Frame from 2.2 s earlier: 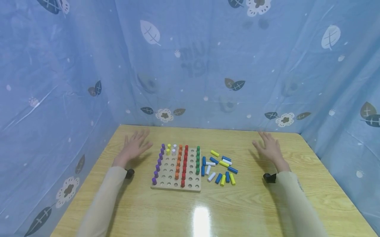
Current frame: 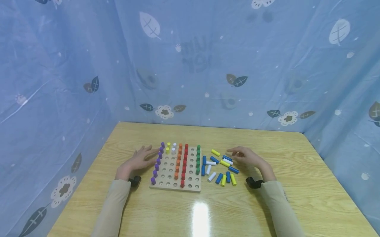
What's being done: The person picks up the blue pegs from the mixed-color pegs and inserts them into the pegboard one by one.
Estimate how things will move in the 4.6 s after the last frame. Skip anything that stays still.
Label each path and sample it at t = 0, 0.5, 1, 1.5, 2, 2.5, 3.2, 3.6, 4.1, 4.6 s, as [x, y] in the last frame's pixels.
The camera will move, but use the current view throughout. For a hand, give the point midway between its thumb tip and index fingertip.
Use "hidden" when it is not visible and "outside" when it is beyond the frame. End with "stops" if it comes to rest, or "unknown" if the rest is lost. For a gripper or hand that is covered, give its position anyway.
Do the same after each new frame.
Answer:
blue peg: [227, 157] [227, 157] [227, 157] [228, 154] [229, 149] [226, 144] [218, 142] [213, 142] [210, 142] [204, 142]
right hand: [232, 155] [229, 155] [229, 157] [231, 156] [231, 150] [226, 145] [218, 144] [214, 142] [210, 141] [204, 142]

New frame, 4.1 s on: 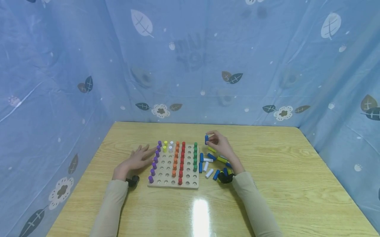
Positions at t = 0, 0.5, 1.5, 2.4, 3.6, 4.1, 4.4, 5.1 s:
blue peg: [207, 140] [201, 139] [192, 141] [190, 143] stops
right hand: [207, 139] [201, 139] [192, 141] [189, 143] [191, 143] [199, 141] [202, 143] [212, 149]

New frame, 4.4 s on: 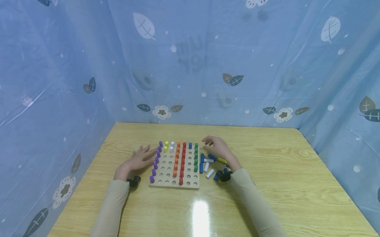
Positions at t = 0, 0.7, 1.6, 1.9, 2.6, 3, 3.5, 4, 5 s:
blue peg: [213, 157] [213, 157] [211, 157] [211, 156] [209, 149] [205, 146] [200, 142] [195, 142] [190, 149]
right hand: [203, 145] [212, 151] [212, 156] [211, 156] [210, 149] [205, 145] [200, 142] [195, 143] [190, 148]

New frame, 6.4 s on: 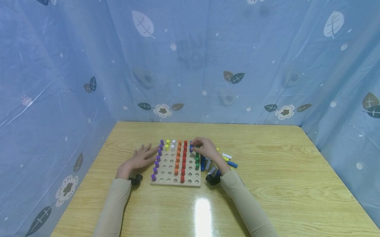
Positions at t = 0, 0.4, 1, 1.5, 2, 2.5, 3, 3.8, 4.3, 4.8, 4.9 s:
blue peg: [204, 158] [204, 158] [204, 158] [204, 158] [204, 155] [203, 155] [203, 154] [205, 147] [202, 144] stops
right hand: [192, 148] [196, 145] [204, 148] [206, 152] [203, 156] [203, 156] [202, 155] [204, 148] [201, 144] stops

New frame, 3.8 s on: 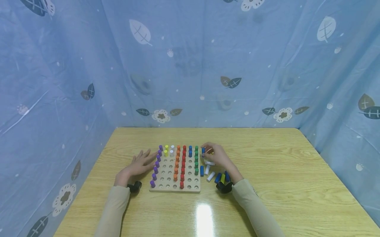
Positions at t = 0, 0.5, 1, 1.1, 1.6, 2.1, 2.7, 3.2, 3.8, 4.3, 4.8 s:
blue peg: [204, 151] [201, 148] [199, 148] [199, 148] [194, 151] [192, 154] [191, 158] stops
right hand: [203, 152] [200, 148] [198, 149] [197, 149] [193, 151] [191, 153] [190, 157] stops

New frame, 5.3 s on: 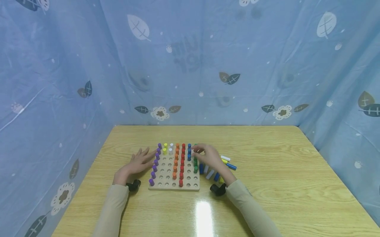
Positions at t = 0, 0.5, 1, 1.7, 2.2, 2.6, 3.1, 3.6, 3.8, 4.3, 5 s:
blue peg: [201, 169] [201, 169] [201, 169] [201, 169] [202, 168] [202, 167] [202, 164] [202, 159] [201, 157] [199, 154] [191, 156]
right hand: [193, 152] [197, 153] [200, 160] [201, 169] [201, 171] [201, 170] [200, 164] [201, 160] [200, 158] [198, 153] [190, 157]

